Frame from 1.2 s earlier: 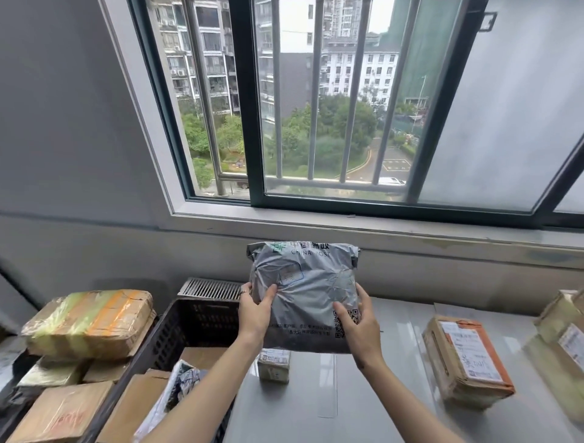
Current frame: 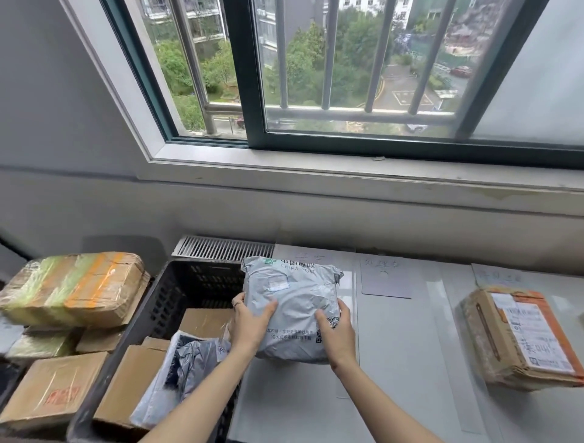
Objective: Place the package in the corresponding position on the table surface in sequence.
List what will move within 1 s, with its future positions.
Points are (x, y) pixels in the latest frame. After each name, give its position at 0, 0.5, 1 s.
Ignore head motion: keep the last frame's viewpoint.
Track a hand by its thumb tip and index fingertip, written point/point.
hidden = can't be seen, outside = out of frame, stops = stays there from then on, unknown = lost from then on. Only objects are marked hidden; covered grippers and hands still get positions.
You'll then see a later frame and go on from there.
left hand: (279, 300)/(245, 297) (282, 304)/(240, 294) (275, 293)/(234, 284)

